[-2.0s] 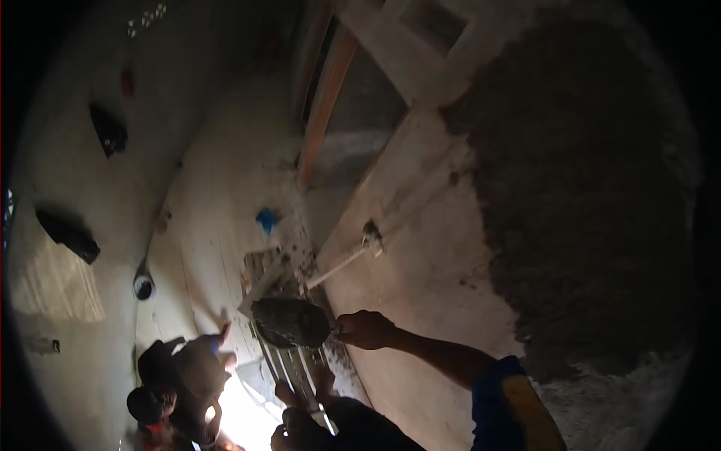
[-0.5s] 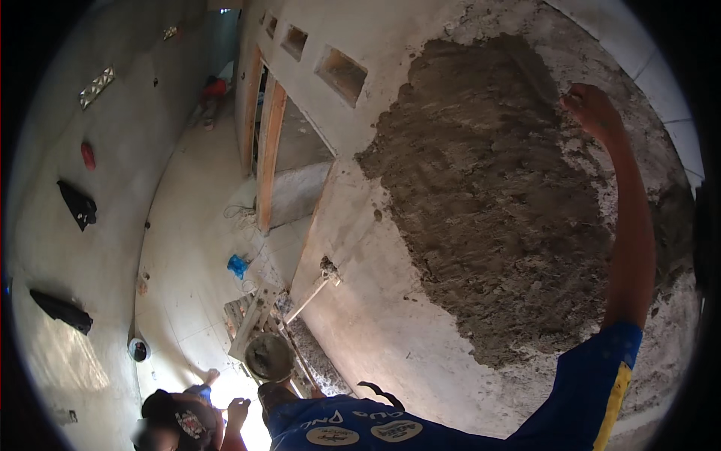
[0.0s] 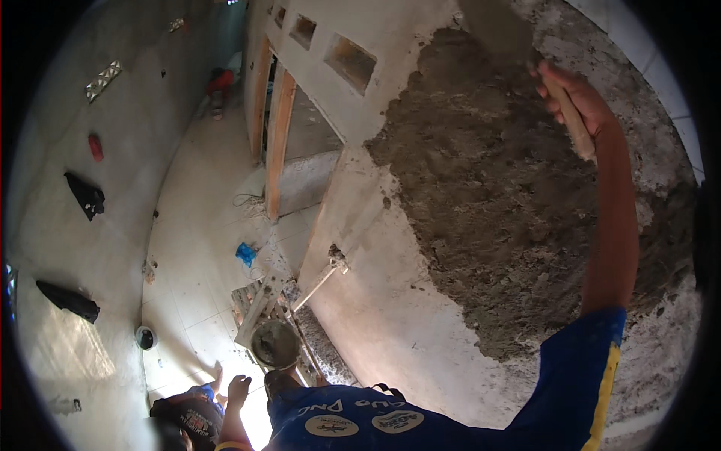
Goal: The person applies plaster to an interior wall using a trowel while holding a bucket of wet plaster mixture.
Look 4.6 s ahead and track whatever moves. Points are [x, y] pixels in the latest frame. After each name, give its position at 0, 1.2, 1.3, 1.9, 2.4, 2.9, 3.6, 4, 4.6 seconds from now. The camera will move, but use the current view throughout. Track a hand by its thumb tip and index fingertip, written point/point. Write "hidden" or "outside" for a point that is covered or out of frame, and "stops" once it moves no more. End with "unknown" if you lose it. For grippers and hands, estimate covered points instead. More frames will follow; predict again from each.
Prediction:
steel trowel with wooden handle: [520, 51] [593, 100] [565, 98] [427, 216] [308, 336] [279, 341] [282, 344] [282, 333] [373, 108]
left hand: [247, 379]/[245, 378] [252, 393]/[248, 393] [250, 396]/[245, 393] [274, 402]/[269, 400] [322, 417]/[299, 409] [312, 417]/[292, 409] [304, 410]/[286, 400] [285, 393]/[270, 382] [253, 372]/[242, 366]
right hand: [544, 60]/[534, 74] [624, 128]/[602, 124] [585, 124]/[575, 126] [432, 235]/[433, 222] [325, 339]/[328, 333] [290, 348]/[290, 346] [292, 354]/[295, 348] [308, 340]/[312, 336] [384, 136]/[372, 140]

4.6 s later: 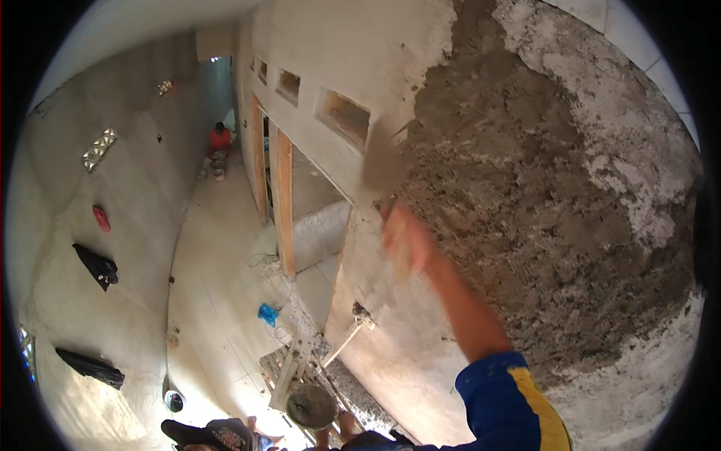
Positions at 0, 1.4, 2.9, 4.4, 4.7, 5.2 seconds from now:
steel trowel with wooden handle: [385, 180] [506, 13] [544, 42] [405, 407] [334, 394] [322, 415]
left hand: [296, 439]/[285, 435] [283, 441]/[278, 440] [283, 450]/outside outside outside outside
right hand: [402, 210]/[389, 215] [542, 28]/[546, 18] [577, 57]/[580, 47] [424, 415]/[422, 407] [348, 399]/[349, 396] [329, 425]/[331, 426]

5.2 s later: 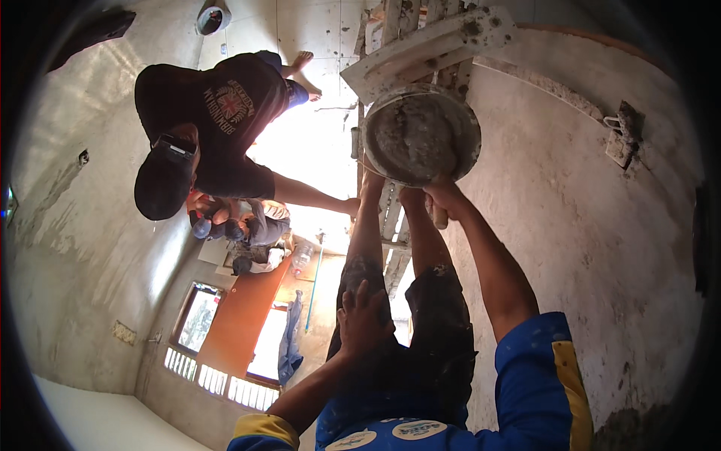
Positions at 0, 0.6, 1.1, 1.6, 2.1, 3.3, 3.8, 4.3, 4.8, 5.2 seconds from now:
steel trowel with wooden handle: [428, 158] [434, 169] [436, 131] [441, 138] [422, 144] hidden hidden hidden hidden hidden
left hand: [389, 326]/[382, 294] [386, 324]/[381, 292] [375, 323]/[372, 288] [385, 319]/[383, 285] [381, 320]/[377, 287] [428, 239]/[424, 208] [325, 200]/[324, 179] [338, 212]/[335, 203] [348, 227]/[346, 225] [324, 199]/[323, 190]
right hand: [422, 184]/[422, 187] [455, 183]/[441, 187] [461, 135]/[450, 126] [438, 163]/[443, 149] [430, 168]/[434, 170] unknown

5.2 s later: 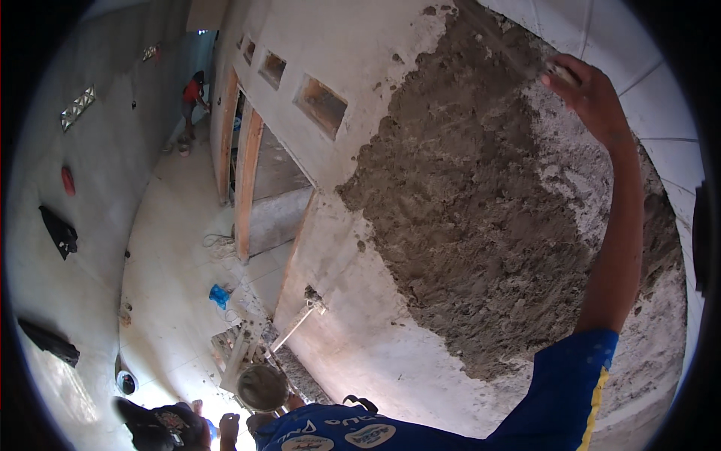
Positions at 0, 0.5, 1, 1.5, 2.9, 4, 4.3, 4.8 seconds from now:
steel trowel with wooden handle: [524, 62] [479, 133] [330, 399] [269, 371] [278, 380] [457, 140] [527, 58] [517, 38]
left hand: [235, 417]/[234, 417] [241, 434]/[244, 435] [296, 444]/[287, 441] [308, 450]/[288, 447] [264, 428]/[248, 418] [238, 429]/[235, 431] [244, 421]/[239, 420] [236, 428]/[233, 427]
right hand: [545, 80]/[553, 65] [478, 148]/[495, 134] [357, 402]/[363, 397] [280, 370]/[280, 368] [308, 385]/[312, 383] [477, 142]/[486, 150] [546, 73]/[556, 86] [537, 49]/[549, 61]

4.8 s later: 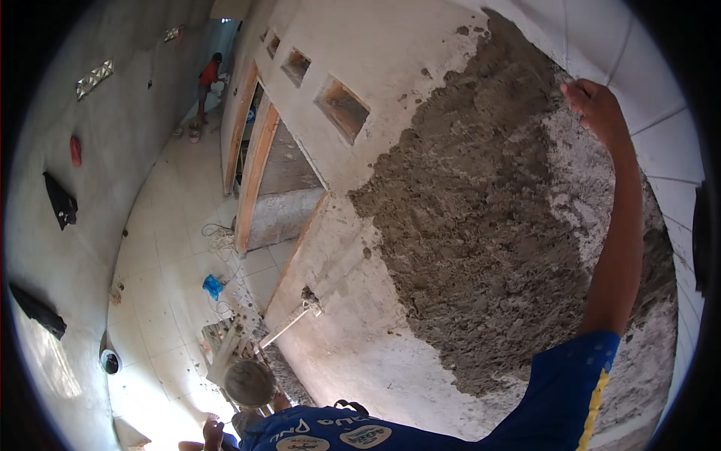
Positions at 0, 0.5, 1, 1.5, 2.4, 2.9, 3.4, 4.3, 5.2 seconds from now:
steel trowel with wooden handle: [544, 70] [498, 77] [557, 93] [554, 71] [516, 85] [569, 111] [501, 117] [564, 137] [381, 361]
left hand: [218, 422]/[215, 421] [225, 424]/[223, 422] [219, 423]/[216, 423] [218, 413]/[216, 414] [219, 428]/[214, 426] [222, 421]/[218, 418] [214, 420]/[212, 418] [208, 412]/[209, 408] [226, 414]/[229, 413]
right hand: [562, 83]/[571, 94] [518, 89]/[520, 106] [573, 108]/[572, 126] [584, 98]/[591, 113] [527, 99]/[529, 115] [593, 129]/[604, 141] [511, 142]/[510, 157] [590, 154]/[592, 158] [375, 440]/[381, 444]

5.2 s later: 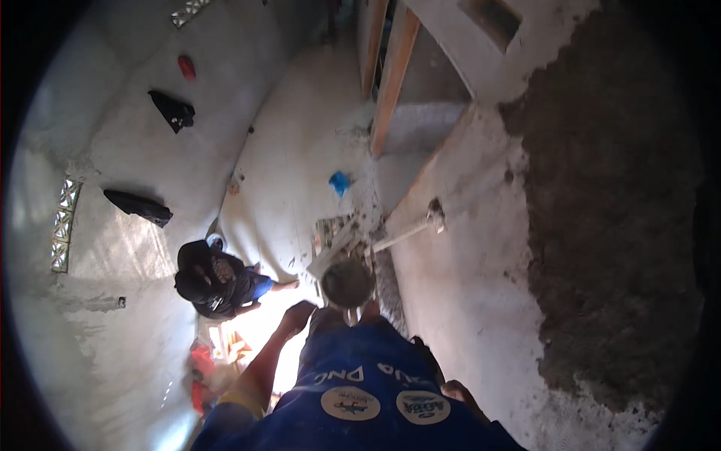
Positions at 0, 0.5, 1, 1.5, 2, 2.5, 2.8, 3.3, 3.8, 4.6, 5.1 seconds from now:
steel trowel with wooden handle: [490, 307] [426, 324] [364, 279] [353, 294] [353, 294] [373, 294] [401, 264] [458, 265] [546, 273] [327, 285] [332, 276]
left hand: [311, 309]/[315, 308] [340, 348]/[342, 338] [350, 360]/[337, 341] [348, 366]/[336, 349] [344, 361]/[335, 342] [336, 342]/[330, 324] [324, 317]/[319, 303] [319, 299]/[314, 292] [335, 322]/[335, 318] [355, 356]/[342, 347] [354, 352]/[341, 347]
right hand: [439, 385]/[442, 392] [424, 347]/[431, 348] [373, 281]/[376, 283] [355, 306]/[358, 306] [357, 305]/[363, 304] [393, 315]/[395, 316] [427, 291]/[431, 286] [473, 282]/[465, 288] [541, 291]/[542, 290] [335, 297]/[336, 298] [330, 283]/[333, 284]

